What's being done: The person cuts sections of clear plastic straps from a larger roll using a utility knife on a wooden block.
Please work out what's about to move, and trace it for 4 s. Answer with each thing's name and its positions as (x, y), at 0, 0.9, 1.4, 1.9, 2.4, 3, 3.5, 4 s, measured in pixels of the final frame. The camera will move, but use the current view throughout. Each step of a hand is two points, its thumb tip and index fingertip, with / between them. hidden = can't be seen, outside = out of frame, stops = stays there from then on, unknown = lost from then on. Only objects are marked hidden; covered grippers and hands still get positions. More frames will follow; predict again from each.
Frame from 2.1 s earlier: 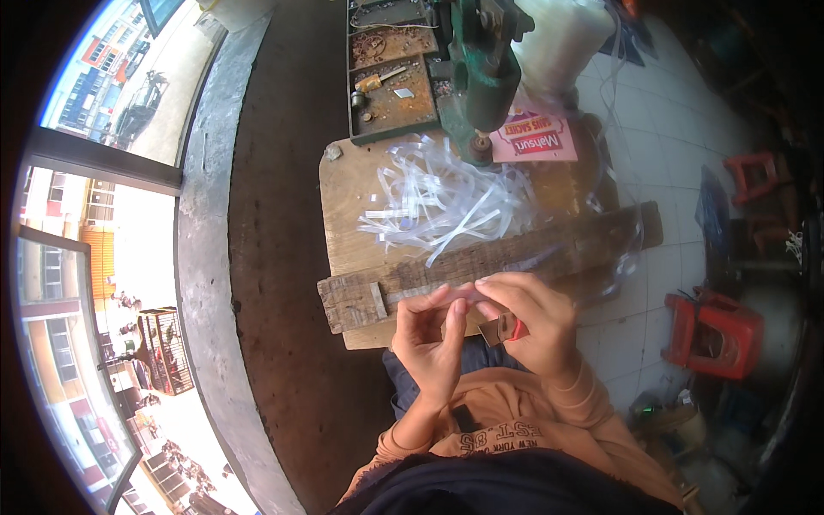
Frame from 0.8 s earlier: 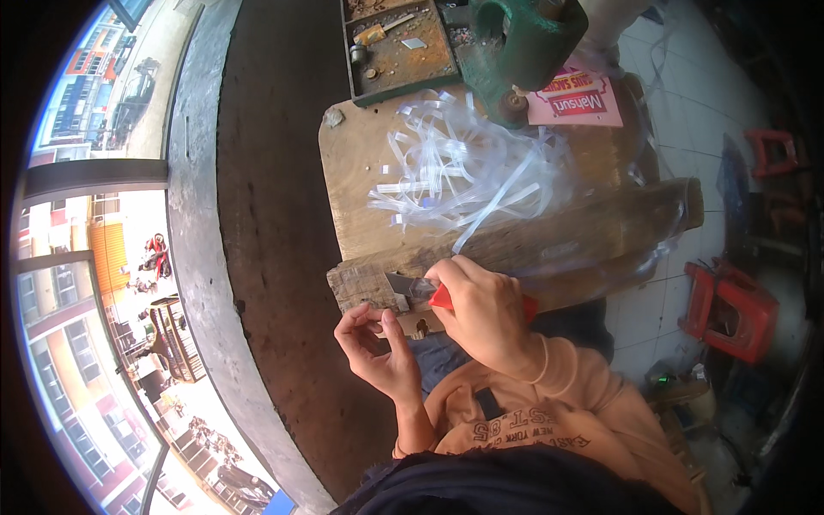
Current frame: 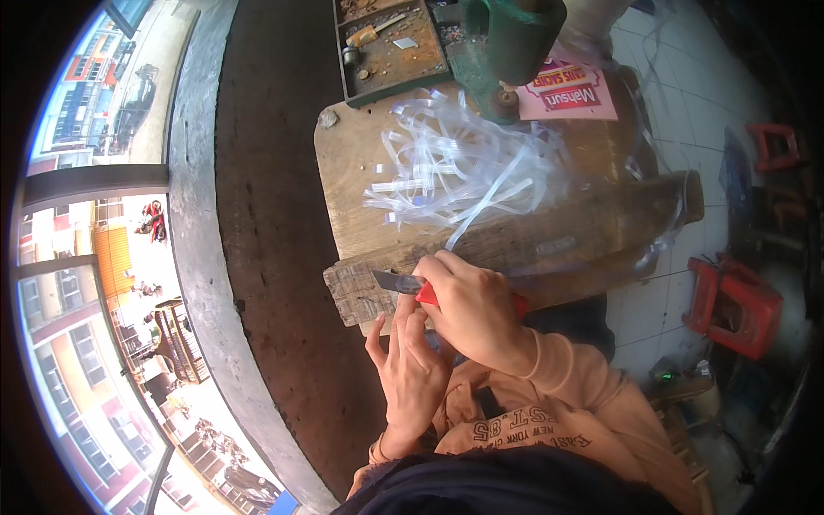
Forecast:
red utility knife: (431, 294) (661, 212) (644, 212) (625, 254) (625, 291) (632, 294) (628, 295) (625, 299)
clear plastic strap section: (530, 272) (529, 253) (523, 254) (523, 253) (522, 251) (523, 250) (522, 257) (520, 257)
left hand: (438, 327)/(421, 312) (416, 314)/(429, 272) (402, 323)/(443, 271) (406, 322)/(465, 269) (415, 316)/(429, 272) (589, 240)/(616, 235) (593, 243)/(619, 232) (591, 241)/(621, 230)
right hand: (424, 296)/(430, 281) (640, 221)/(654, 214) (634, 214)/(648, 205) (629, 239)/(620, 218) (615, 271)/(606, 223) (613, 274)/(605, 226) (612, 280)/(603, 230) (604, 277)/(603, 230)

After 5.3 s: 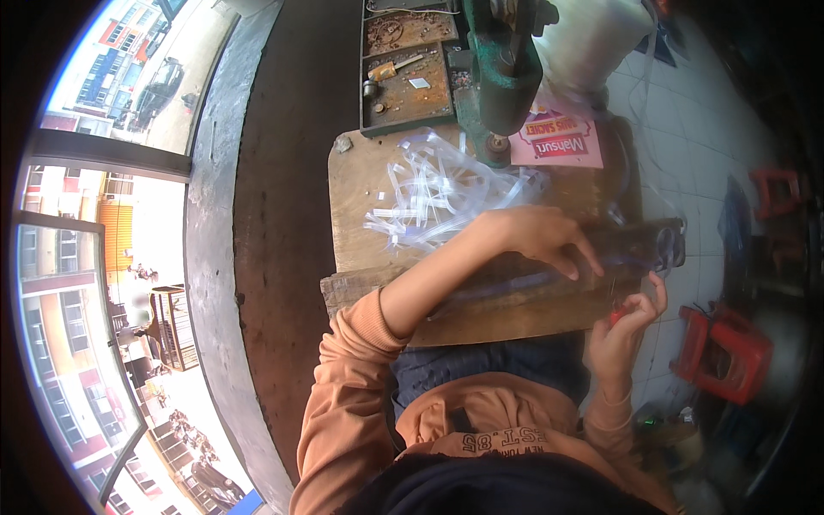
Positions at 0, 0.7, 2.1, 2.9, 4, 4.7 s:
red utility knife: (617, 313) (612, 319) (589, 310) (582, 313) (619, 279) (626, 298)
clear plastic strap section: (502, 286) (506, 284) (504, 287) (503, 294) (489, 281) (532, 196)
long clear plastic strap: hidden hidden hidden hidden (645, 250) (630, 258)
left hand: (573, 280)/(599, 271) (570, 284)/(602, 273) (570, 290)/(613, 264) (562, 296)/(607, 269) (561, 276)/(590, 253) (546, 237)/(582, 202)
right hand: (615, 316)/(631, 292) (599, 321)/(610, 302) (577, 320)/(591, 309) (568, 326)/(585, 314) (613, 274)/(625, 264) (612, 289)/(625, 276)

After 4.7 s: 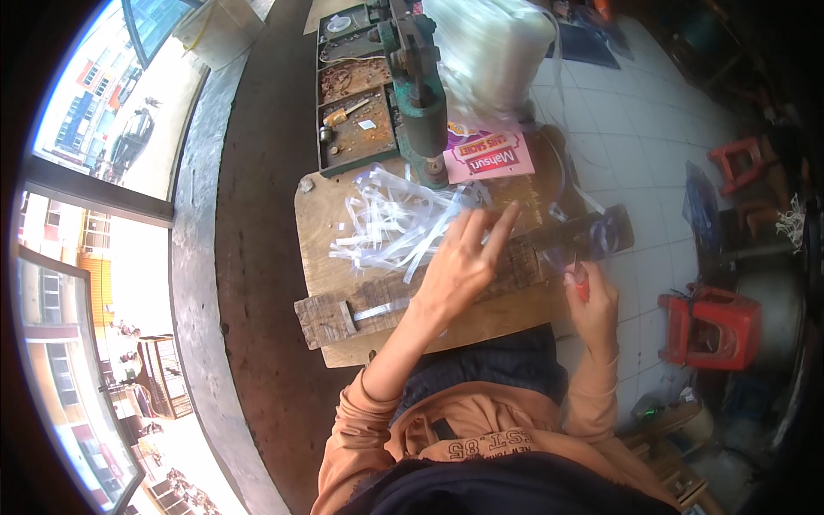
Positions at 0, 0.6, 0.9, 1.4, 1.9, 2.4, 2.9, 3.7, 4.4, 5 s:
red utility knife: (581, 285) (573, 310) (537, 340) (522, 354) (502, 344) (389, 319) (383, 322) (376, 325) (520, 292) (646, 212)
long clear plastic strap: (577, 247) (552, 283) (521, 300) (525, 300) (523, 288) (466, 290) (459, 290) (447, 294) (435, 304) (469, 285)
left hand: (490, 241)/(515, 203) (482, 334)/(487, 295) (492, 343)/(496, 318) (480, 340)/(478, 325) (457, 335)/(461, 321) (366, 328)/(362, 316) (345, 339)/(343, 327) (393, 358)/(373, 339) (381, 352)/(383, 315) (372, 347)/(399, 303)
right hand: (566, 280)/(575, 265) (547, 305)/(550, 303) (508, 338)/(508, 337) (501, 345)/(496, 324) (481, 341)/(479, 319) (384, 322)/(390, 308) (383, 323)/(385, 308) (378, 331)/(379, 314) (514, 290)/(514, 284) (658, 212)/(646, 191)

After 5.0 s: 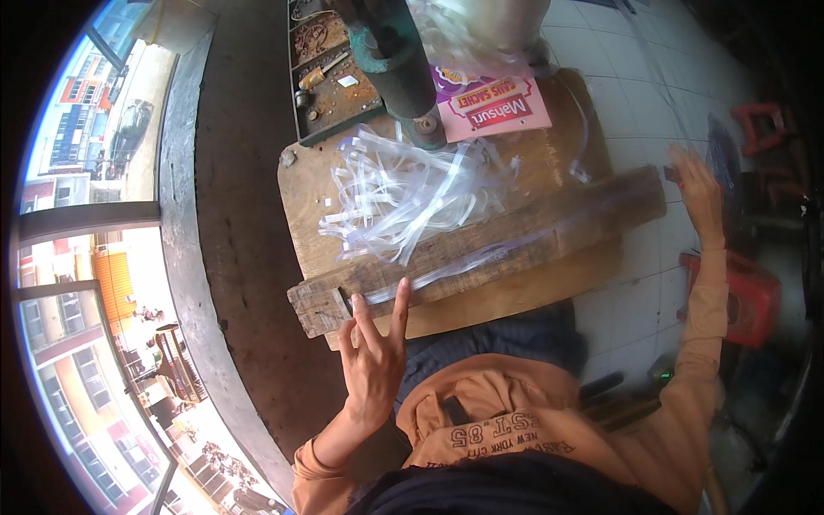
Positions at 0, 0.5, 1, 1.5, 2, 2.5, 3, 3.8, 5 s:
red utility knife: (675, 175) (674, 231) (456, 308) (483, 318) (460, 320) (470, 318) (474, 328) (620, 230) (610, 240)
long clear plastic strap: (476, 257) (475, 270) (468, 268) (461, 293) (481, 277) (491, 269) (490, 278) (483, 267) (485, 264)
left hand: (375, 330)/(398, 283) (373, 328)/(397, 285) (377, 331)/(374, 295) (383, 328)/(377, 292) (379, 332)/(375, 298) stops
right hand: (687, 176)/(676, 151) (665, 214)/(645, 177) (432, 310)/(412, 285) (461, 318)/(447, 299) (438, 313)/(439, 309) (446, 317)/(449, 316) (454, 320)/(459, 318) (594, 227)/(614, 219) (575, 241)/(568, 231)

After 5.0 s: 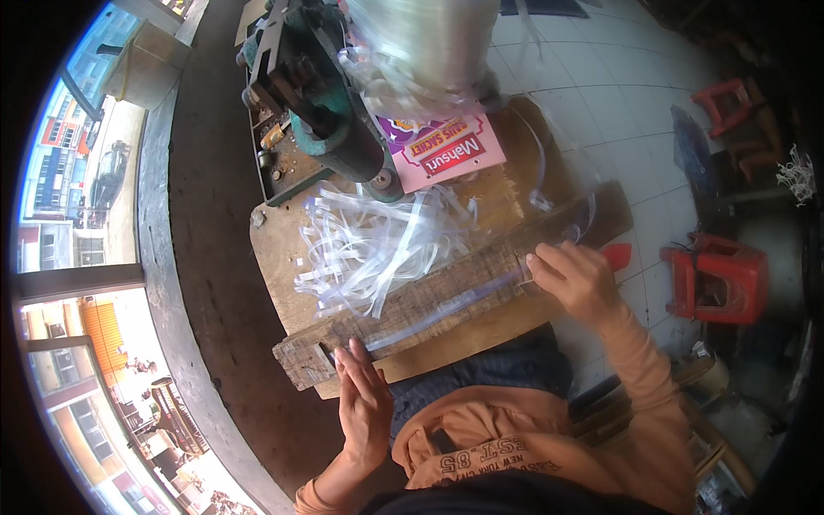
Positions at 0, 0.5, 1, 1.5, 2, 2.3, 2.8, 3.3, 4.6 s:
red utility knife: (579, 263) (583, 313) (536, 344) (503, 362) (523, 334) (547, 317) (569, 303) (565, 304) (561, 360)
left hand: (369, 374)/(351, 346) (367, 375)/(353, 345) (353, 379)/(380, 336) (356, 376)/(383, 332) (351, 381)/(382, 337) (349, 380)/(381, 335) (354, 378)/(377, 336) (379, 375)/(362, 343) (508, 298)/(546, 273)
right hand: (545, 268)/(536, 261) (558, 294)/(515, 276) (544, 315)/(508, 269) (504, 345)/(496, 285) (534, 338)/(485, 292) (557, 316)/(519, 266) (569, 301)/(542, 249) (564, 304)/(540, 247) (553, 378)/(564, 326)

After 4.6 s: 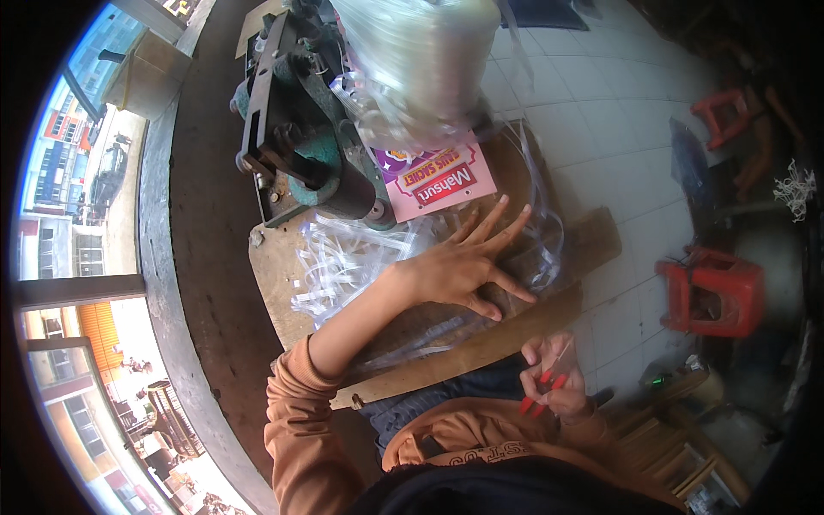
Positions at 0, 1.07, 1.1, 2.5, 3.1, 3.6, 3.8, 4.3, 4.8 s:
red utility knife: (546, 381) (532, 334) (532, 334) (528, 333) (527, 332) (527, 334) (525, 334) (525, 326) (530, 340)
right hand: (538, 397)/(550, 349) (522, 348)/(535, 318) (521, 348)/(534, 318) (517, 346)/(529, 322) (516, 347)/(528, 327) (514, 346)/(529, 342) (513, 344)/(529, 342) (513, 338)/(526, 326) (517, 352)/(530, 336)

